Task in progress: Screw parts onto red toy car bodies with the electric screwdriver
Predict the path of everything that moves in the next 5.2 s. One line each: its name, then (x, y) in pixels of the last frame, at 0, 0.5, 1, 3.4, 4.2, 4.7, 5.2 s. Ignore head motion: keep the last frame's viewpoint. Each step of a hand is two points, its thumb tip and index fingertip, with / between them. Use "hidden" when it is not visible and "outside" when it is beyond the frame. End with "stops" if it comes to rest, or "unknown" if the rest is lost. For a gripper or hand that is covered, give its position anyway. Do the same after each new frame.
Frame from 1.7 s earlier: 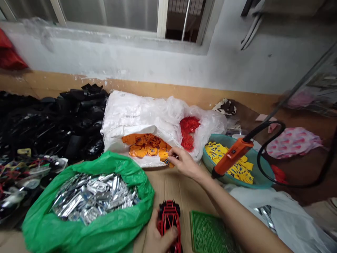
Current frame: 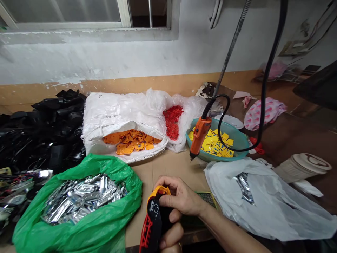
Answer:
red toy car body: (153, 226) (149, 226) (159, 220) hidden (174, 205) (171, 198) (171, 211)
orange toy car hood panel: (160, 191) (157, 191) (159, 191) hidden (171, 180) (165, 174) (169, 182)
left hand: (160, 202)/(174, 213) (171, 207)/(178, 206) (158, 193)/(167, 194) unknown
right hand: (159, 203)/(156, 195) (153, 202)/(154, 195) (165, 182)/(159, 178) (246, 189)/(241, 186) (217, 152)/(212, 151) (241, 179)/(239, 178) (212, 151)/(213, 140)

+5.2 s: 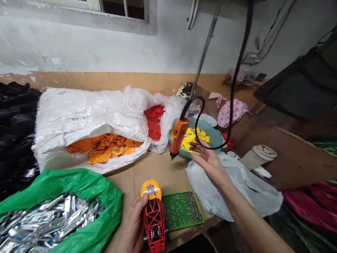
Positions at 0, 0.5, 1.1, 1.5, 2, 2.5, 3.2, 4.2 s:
red toy car body: (154, 221) outside outside outside outside outside outside outside
orange toy car hood panel: (151, 190) (144, 215) (153, 218) stops
orange electric screwdriver: (179, 136) (181, 143) (189, 168) (189, 174) (186, 175) (185, 176) (182, 171) (190, 173)
left hand: (151, 193)/(153, 193) (144, 218)/(148, 217) (154, 218)/(156, 219) (155, 219)/(155, 220) (153, 218)/(155, 219) (153, 219)/(155, 220) (153, 221)/(154, 221) (153, 219)/(154, 216)
right hand: (192, 152)/(193, 140) (175, 153)/(176, 139) (171, 179)/(173, 166) (170, 179)/(173, 174) (168, 179)/(172, 174) (169, 180)/(173, 174) (159, 184)/(160, 175) (163, 187)/(165, 177)

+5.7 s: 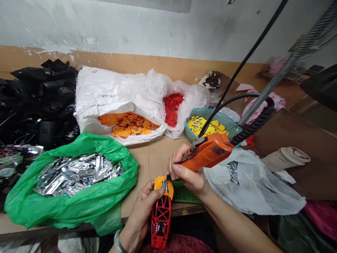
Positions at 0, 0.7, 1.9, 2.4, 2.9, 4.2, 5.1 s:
red toy car body: (161, 216) (160, 209) (162, 208) (161, 204) (158, 202) (154, 207) (155, 205)
orange toy car hood panel: (164, 187) (160, 181) (161, 180) (160, 179) (159, 178) (157, 178) (155, 179)
orange electric screwdriver: (205, 154) (211, 159) (207, 159) (219, 147) (209, 145) (196, 149) (199, 149)
left hand: (166, 188)/(164, 184) (162, 183)/(160, 182) (163, 182)/(161, 183) (162, 180)/(161, 181) (161, 178)/(158, 178) (157, 181)/(160, 185) (153, 181)/(151, 183)
right hand: (174, 166)/(177, 161) (191, 161)/(193, 157) (188, 163)/(190, 159) (191, 154)/(191, 149) (183, 152)/(183, 148) (171, 158)/(171, 153) (175, 156)/(175, 151)

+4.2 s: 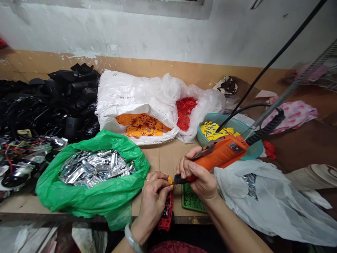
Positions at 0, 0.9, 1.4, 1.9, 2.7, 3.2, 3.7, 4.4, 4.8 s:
red toy car body: (166, 211) (166, 209) (167, 212) (165, 212) (166, 211) (169, 211) (174, 210) stops
orange toy car hood panel: (170, 181) (166, 182) (165, 185) (163, 184) (163, 181) (167, 182) (172, 181) stops
orange electric screwdriver: (217, 155) (219, 156) (229, 158) (220, 157) (219, 158) (234, 169) (231, 172) (256, 159) (227, 154)
left hand: (169, 184)/(172, 189) (165, 184)/(163, 185) (169, 186)/(161, 184) (168, 185)/(163, 182) (170, 183)/(166, 180) (170, 187)/(168, 184) (171, 191)/(171, 186) (173, 190)/(173, 183) (172, 191)/(172, 181)
right hand: (190, 162)/(189, 157) (193, 161)/(192, 156) (200, 164)/(199, 158) (190, 165)/(190, 159) (187, 167)/(189, 163) (208, 171)/(210, 166) (207, 173)/(209, 169) (219, 162)/(219, 158) (196, 161)/(196, 157)

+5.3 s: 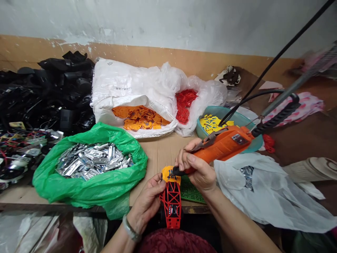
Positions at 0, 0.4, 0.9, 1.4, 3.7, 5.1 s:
red toy car body: (172, 200) (172, 200) (171, 200) (171, 202) hidden (166, 176)
orange toy car hood panel: (170, 174) (170, 174) (169, 173) (169, 176) hidden (159, 155)
orange electric screwdriver: (221, 146) (222, 146) (219, 149) (219, 153) (217, 115) (217, 115)
right hand: (189, 155)/(189, 150) (189, 155)/(189, 149) (186, 157)/(187, 152) (180, 162)/(182, 159) (253, 180)/(249, 179) (178, 169)/(175, 161)

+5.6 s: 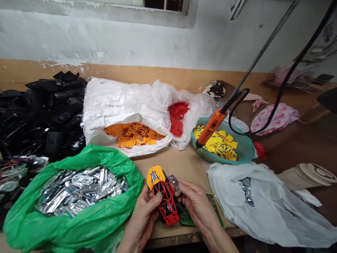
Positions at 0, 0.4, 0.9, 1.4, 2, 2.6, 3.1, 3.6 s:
red toy car body: (165, 201) (163, 201) (164, 206) (158, 206) (156, 203) (155, 199) stops
orange toy car hood panel: (156, 176) (155, 176) (153, 181) (149, 187) (147, 188) (147, 183) (147, 179) (151, 179)
chrome toy car trim piece: (174, 185) (173, 179) (167, 190) (164, 199) (160, 196) (161, 198) (158, 194) (159, 193)
left hand: (162, 192)/(161, 181) (163, 191)/(158, 180) (155, 183)/(159, 184) (155, 191)/(158, 191) (156, 192)/(158, 192) (160, 190)/(157, 189) (158, 190)/(156, 186) (162, 193)/(157, 189)
right hand: (178, 183)/(173, 179) (176, 185)/(173, 178) (170, 194)/(165, 188) (169, 203)/(162, 198) (168, 202)/(159, 198) (163, 203)/(158, 194) (164, 199)/(157, 193) (165, 200)/(158, 194)

